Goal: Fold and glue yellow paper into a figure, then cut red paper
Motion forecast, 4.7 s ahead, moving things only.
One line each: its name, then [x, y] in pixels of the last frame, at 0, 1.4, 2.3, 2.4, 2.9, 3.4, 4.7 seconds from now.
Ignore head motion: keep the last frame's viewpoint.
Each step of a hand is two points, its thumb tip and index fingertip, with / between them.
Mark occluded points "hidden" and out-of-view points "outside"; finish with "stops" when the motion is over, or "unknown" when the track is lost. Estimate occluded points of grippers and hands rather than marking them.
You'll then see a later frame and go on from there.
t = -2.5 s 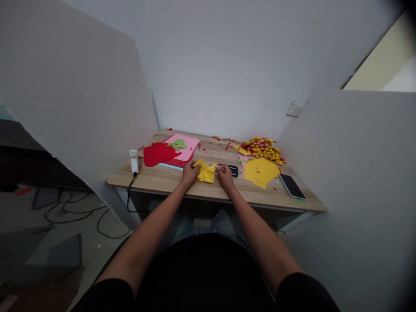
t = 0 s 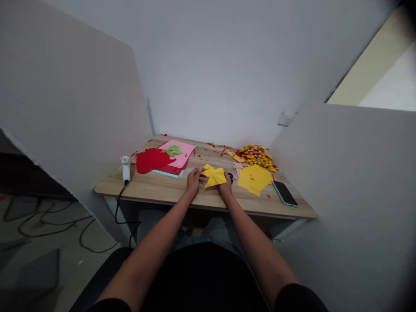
folded yellow paper figure: [213, 176] [207, 174] [210, 171] [211, 172] [211, 174] [210, 169] [207, 148]
left hand: [202, 169]/[203, 170] [209, 176]/[207, 174] [208, 177]/[203, 171] [210, 178]/[206, 172] [206, 172]/[207, 174] [204, 171]/[204, 171] [209, 152]/[206, 154]
right hand: [217, 172]/[217, 172] [209, 178]/[209, 170] [214, 176]/[221, 166] [216, 176]/[222, 166] [214, 176]/[220, 168] [210, 177]/[209, 180] [210, 156]/[211, 148]

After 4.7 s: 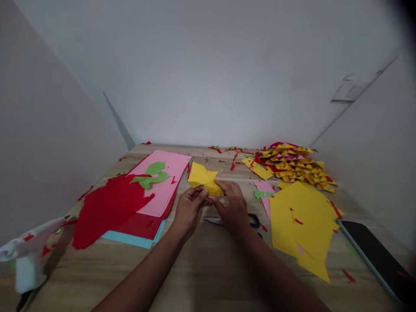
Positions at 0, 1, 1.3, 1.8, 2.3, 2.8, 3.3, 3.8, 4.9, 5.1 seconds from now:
folded yellow paper figure: [204, 179] [200, 188] [198, 191] [203, 195] [205, 194] [204, 192] [209, 186] [206, 188] [212, 186] [215, 187]
left hand: [208, 190]/[204, 188] [209, 200]/[208, 203] [210, 201]/[206, 203] [213, 208]/[208, 207] [208, 204]/[208, 201] [205, 202]/[207, 203] [208, 201]/[191, 174] [206, 195]/[209, 193] [208, 199]/[209, 205] [212, 202]/[212, 203]
right hand: [211, 195]/[212, 180] [214, 200]/[212, 190] [214, 201]/[211, 194] [215, 202]/[213, 201] [215, 205]/[214, 204] [215, 206]/[213, 205] [219, 201]/[223, 197] [213, 205]/[217, 198] [219, 202]/[215, 196] [216, 201]/[213, 197]

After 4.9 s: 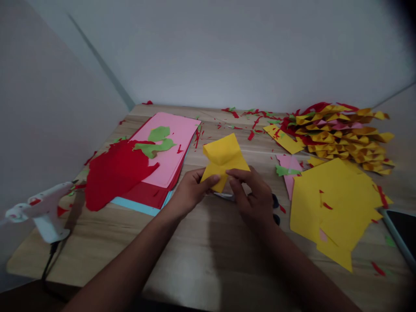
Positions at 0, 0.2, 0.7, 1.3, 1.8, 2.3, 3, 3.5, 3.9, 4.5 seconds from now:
folded yellow paper figure: [224, 160] [228, 163] [231, 162] [233, 163] [231, 165] [230, 166] [229, 165] [229, 164] [233, 166] [234, 164]
left hand: [219, 176]/[220, 182] [224, 182]/[223, 181] [222, 182]/[216, 171] [223, 184]/[222, 176] [223, 182]/[222, 180] [217, 178]/[218, 180] [222, 180]/[221, 179] [224, 181]/[222, 179] [223, 181]/[225, 180] [223, 182]/[220, 175]
right hand: [232, 181]/[229, 174] [228, 179]/[225, 174] [229, 179]/[225, 177] [228, 180]/[246, 158] [227, 180]/[240, 168] [225, 180]/[240, 162] [226, 183]/[222, 183] [226, 182]/[222, 182] [227, 182]/[222, 179] [225, 182]/[226, 186]

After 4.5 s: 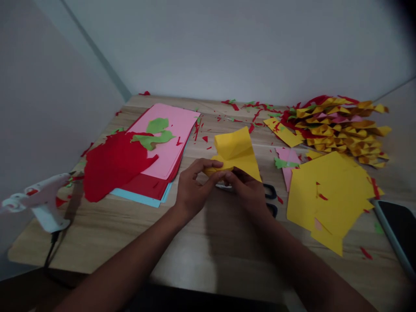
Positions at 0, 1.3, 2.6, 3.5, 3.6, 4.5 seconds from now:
folded yellow paper figure: [234, 155] [227, 158] [234, 156] [222, 155] [217, 158] [217, 173]
left hand: [223, 173]/[220, 166] [225, 174]/[224, 172] [218, 169]/[205, 158] [213, 163]/[210, 156] [214, 162]/[212, 156] [208, 159]/[204, 159]

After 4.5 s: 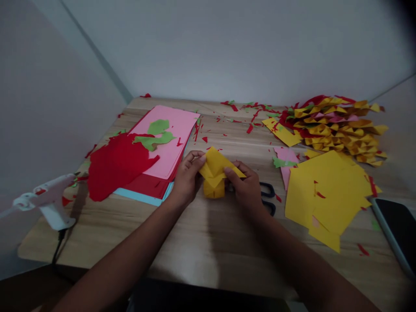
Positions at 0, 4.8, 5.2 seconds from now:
folded yellow paper figure: [216, 172] [204, 150] [204, 150]
left hand: [208, 159]/[204, 159] [212, 170]/[209, 154] [212, 171]/[208, 154]
right hand: [225, 168]/[225, 173] [408, 245]/[408, 237] outside

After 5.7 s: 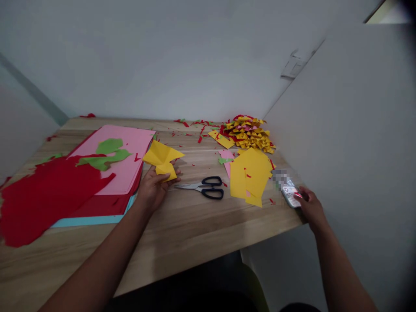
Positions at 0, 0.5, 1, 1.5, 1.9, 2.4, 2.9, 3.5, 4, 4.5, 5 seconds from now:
folded yellow paper figure: [163, 160] [161, 159] [158, 159] [162, 159] [162, 160] [161, 161] [167, 161] [170, 165] stops
left hand: [171, 175]/[167, 163] [169, 174]/[165, 162] [166, 172]/[162, 158] [168, 173]/[164, 157] [169, 174]/[165, 161] [168, 176]/[165, 162] [176, 175]/[175, 168] stops
right hand: [294, 194]/[297, 188] [252, 182]/[251, 178] [178, 172]/[179, 178] [175, 181]/[177, 187] [176, 180]/[177, 186] [177, 180]/[178, 186] [180, 177]/[179, 170] [178, 178]/[176, 173] stops

